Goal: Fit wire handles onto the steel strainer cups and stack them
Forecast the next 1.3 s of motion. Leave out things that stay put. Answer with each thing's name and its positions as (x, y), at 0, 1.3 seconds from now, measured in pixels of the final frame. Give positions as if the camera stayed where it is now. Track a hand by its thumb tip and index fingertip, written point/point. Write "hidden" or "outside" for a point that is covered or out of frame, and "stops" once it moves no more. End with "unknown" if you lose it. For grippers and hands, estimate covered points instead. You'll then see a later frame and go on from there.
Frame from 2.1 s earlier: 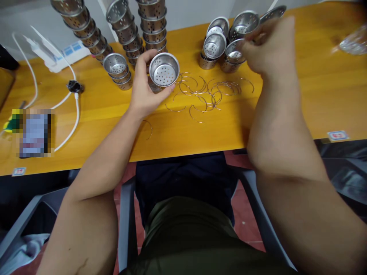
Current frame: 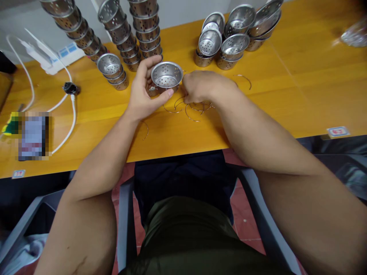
right hand: (191, 101)/(187, 97) (188, 108)/(186, 104)

